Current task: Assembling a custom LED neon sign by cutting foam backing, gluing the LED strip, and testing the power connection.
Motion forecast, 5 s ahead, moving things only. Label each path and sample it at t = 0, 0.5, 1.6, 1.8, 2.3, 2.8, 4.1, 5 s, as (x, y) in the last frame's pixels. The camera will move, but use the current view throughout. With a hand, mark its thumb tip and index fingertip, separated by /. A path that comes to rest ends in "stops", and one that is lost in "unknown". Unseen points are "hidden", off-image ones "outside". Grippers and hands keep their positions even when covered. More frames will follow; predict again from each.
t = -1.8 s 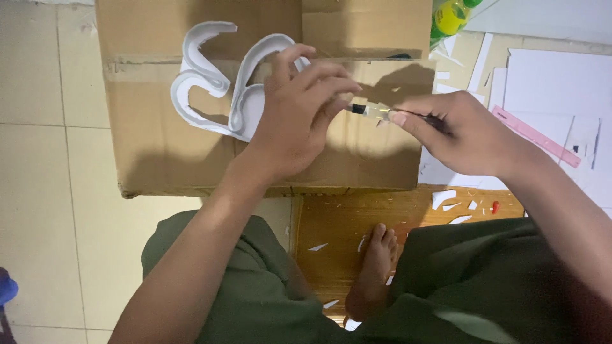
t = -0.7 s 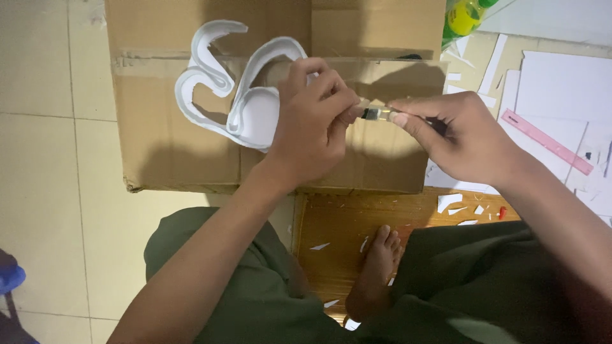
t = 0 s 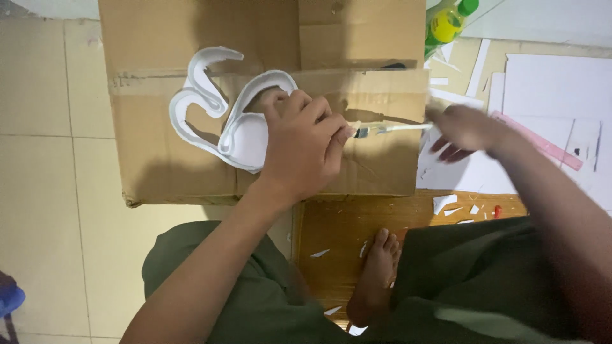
white LED neon sign on foam backing: (235, 111) (214, 119) (145, 121) (140, 130) (155, 118) (206, 182) (185, 184) (204, 200)
white power cord with plug: (419, 126) (436, 122) (66, 51) (68, 25) outside outside outside outside
left hand: (346, 130)/(344, 131) (332, 133)/(325, 140) outside outside outside outside outside outside
right hand: (432, 104)/(430, 125) (469, 59)/(475, 46) (175, 192)/(141, 165) (174, 215)/(148, 199) (211, 197)/(182, 167) (258, 203)/(228, 162) (236, 192)/(203, 132) (227, 189)/(198, 133)

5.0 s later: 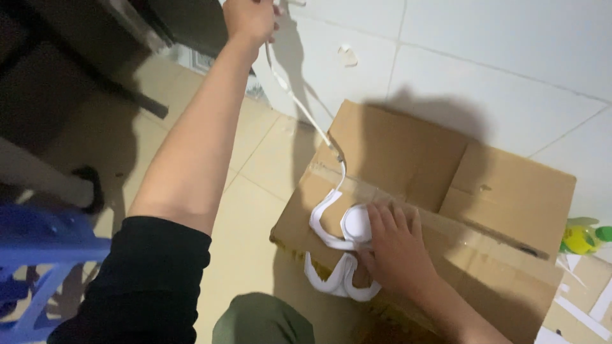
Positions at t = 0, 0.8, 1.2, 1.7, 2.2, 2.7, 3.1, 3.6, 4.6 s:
white LED neon sign on foam backing: (342, 245) (348, 255) (358, 253) (384, 274) (425, 255) (427, 252) (431, 251) (419, 262) (424, 265)
white power cord with plug: (284, 84) (287, 87) (286, 96) (280, 102) (302, 100) (305, 97) (305, 92) (303, 93) (298, 89)
left hand: (268, 7)/(277, 13) (345, 149)/(348, 150) (343, 143)/(350, 142) (331, 142)/(345, 136) (345, 142)/(358, 134) (349, 143)/(363, 138) (348, 144)/(362, 146) (348, 143)/(360, 145) (347, 145)/(357, 147)
right hand: (359, 249)/(371, 206) (342, 203)/(356, 185) (362, 164)/(361, 176) (380, 181)/(372, 193) (371, 173)/(367, 189) (375, 176)/(367, 189) (372, 172)/(369, 185) (370, 174)/(365, 190) (375, 172)/(371, 191)

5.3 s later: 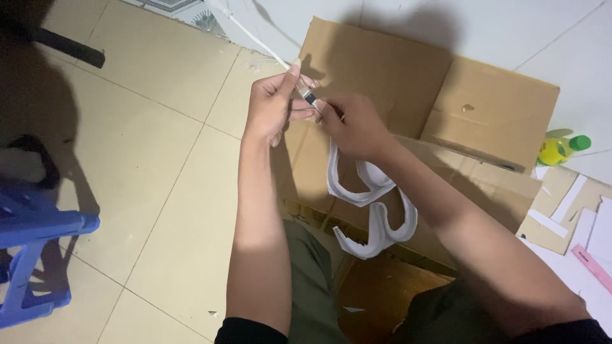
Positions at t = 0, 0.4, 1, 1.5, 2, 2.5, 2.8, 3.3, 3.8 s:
white LED neon sign on foam backing: (373, 197) (374, 197) (372, 191) (365, 192) (343, 183) (334, 162) (334, 146) (337, 138) (345, 126)
white power cord with plug: (233, 19) (230, 21) (219, 8) (232, 9) (255, 43) (291, 58) hidden hidden hidden
left hand: (295, 68)/(310, 84) (290, 67)/(306, 81) (290, 63)/(303, 76) (294, 54)/(313, 74) (287, 71)/(292, 83) (280, 76)/(279, 74) (292, 88)/(282, 92) (304, 113)/(290, 102) (309, 118)/(289, 102)
right hand: (323, 109)/(327, 125) (325, 106)/(321, 122) (318, 103)/(325, 128) (318, 90)/(318, 109) (340, 132)/(345, 119) (356, 124)/(366, 113) (368, 115)/(385, 111) (385, 115)/(389, 111) (395, 110)/(398, 100)

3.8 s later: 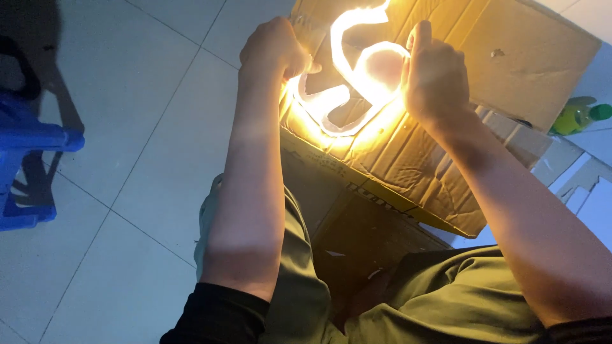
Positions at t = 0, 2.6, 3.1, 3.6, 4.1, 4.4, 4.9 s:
white LED neon sign on foam backing: (352, 78) (345, 109) (533, 102) (534, 145) (576, 141) outside (575, 247)
white power cord with plug: hidden outside (393, 137) (499, 108) (545, 113) (571, 152) (548, 223)
left hand: (312, 69)/(289, 51) outside (373, 127)/(388, 105) (445, 124)/(447, 112) (554, 96)/(567, 89) outside (551, 212)/(539, 210)
right hand: (410, 59)/(416, 44) (391, 61)/(385, 51) outside outside outside outside outside

